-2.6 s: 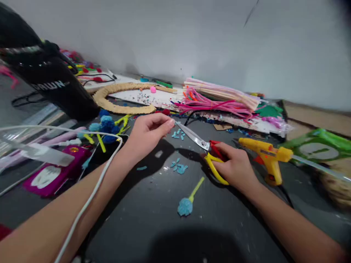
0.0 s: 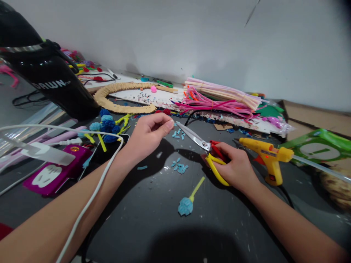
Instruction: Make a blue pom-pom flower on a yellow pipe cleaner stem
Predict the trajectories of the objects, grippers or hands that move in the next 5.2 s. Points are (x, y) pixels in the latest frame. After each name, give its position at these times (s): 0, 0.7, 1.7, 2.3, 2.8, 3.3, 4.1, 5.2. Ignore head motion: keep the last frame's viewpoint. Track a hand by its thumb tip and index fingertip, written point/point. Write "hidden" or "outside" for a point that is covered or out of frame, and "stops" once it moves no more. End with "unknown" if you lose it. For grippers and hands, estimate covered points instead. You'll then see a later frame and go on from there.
left hand: (175, 124)/(172, 131) (176, 124)/(173, 130) (173, 122)/(171, 134) (173, 122)/(171, 133) (173, 121)/(170, 134) (173, 121)/(169, 135) stops

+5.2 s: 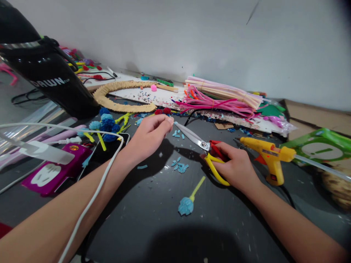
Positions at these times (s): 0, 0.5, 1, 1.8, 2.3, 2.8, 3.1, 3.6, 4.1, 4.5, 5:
scissors with red and yellow handles: (206, 146) (206, 146) (205, 145) (206, 145) (206, 145) (207, 146) (206, 146) (207, 144) (212, 142) stops
small light blue petal piece: (172, 118) (172, 118) (171, 117) (171, 117) (171, 117) (171, 116) (171, 116) (177, 136) hidden hidden hidden
left hand: (174, 120)/(168, 136) (173, 120)/(168, 135) (173, 121)/(168, 135) (173, 120)/(168, 135) (173, 121)/(168, 135) (172, 119)/(167, 135) (173, 120)/(167, 135) (176, 136)/(168, 146) (177, 136)/(174, 141) (181, 136)/(184, 134) (182, 136)/(181, 137)
right hand: (206, 158)/(208, 151) (206, 158)/(208, 151) (206, 158)/(208, 151) (206, 158)/(208, 151) (207, 158)/(207, 150) (206, 157)/(209, 152) (206, 158)/(208, 151) (206, 157)/(209, 152) (206, 155)/(217, 155) stops

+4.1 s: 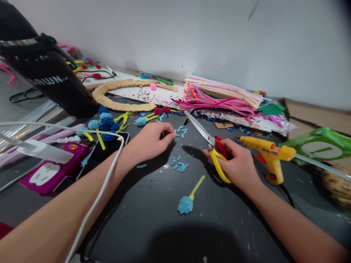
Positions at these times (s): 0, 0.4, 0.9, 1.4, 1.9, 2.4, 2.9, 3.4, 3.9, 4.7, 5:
scissors with red and yellow handles: (212, 141) (211, 139) (210, 140) (210, 140) (209, 141) (208, 143) (207, 143) (207, 145) stops
small light blue petal piece: hidden hidden hidden (176, 128) (175, 129) (172, 120) (169, 115) (170, 113) stops
left hand: (177, 135)/(173, 140) (181, 135)/(184, 133) (181, 135)/(181, 137) (178, 129)/(175, 129) (174, 126)/(175, 129) (174, 121)/(170, 132) (173, 118)/(163, 132) (174, 114)/(167, 131) stops
right hand: (206, 154)/(217, 154) (206, 152)/(216, 153) (205, 153)/(215, 153) (205, 154)/(215, 153) (205, 155)/(214, 153) (204, 155)/(212, 153) (205, 157)/(211, 152) (205, 158)/(210, 152) stops

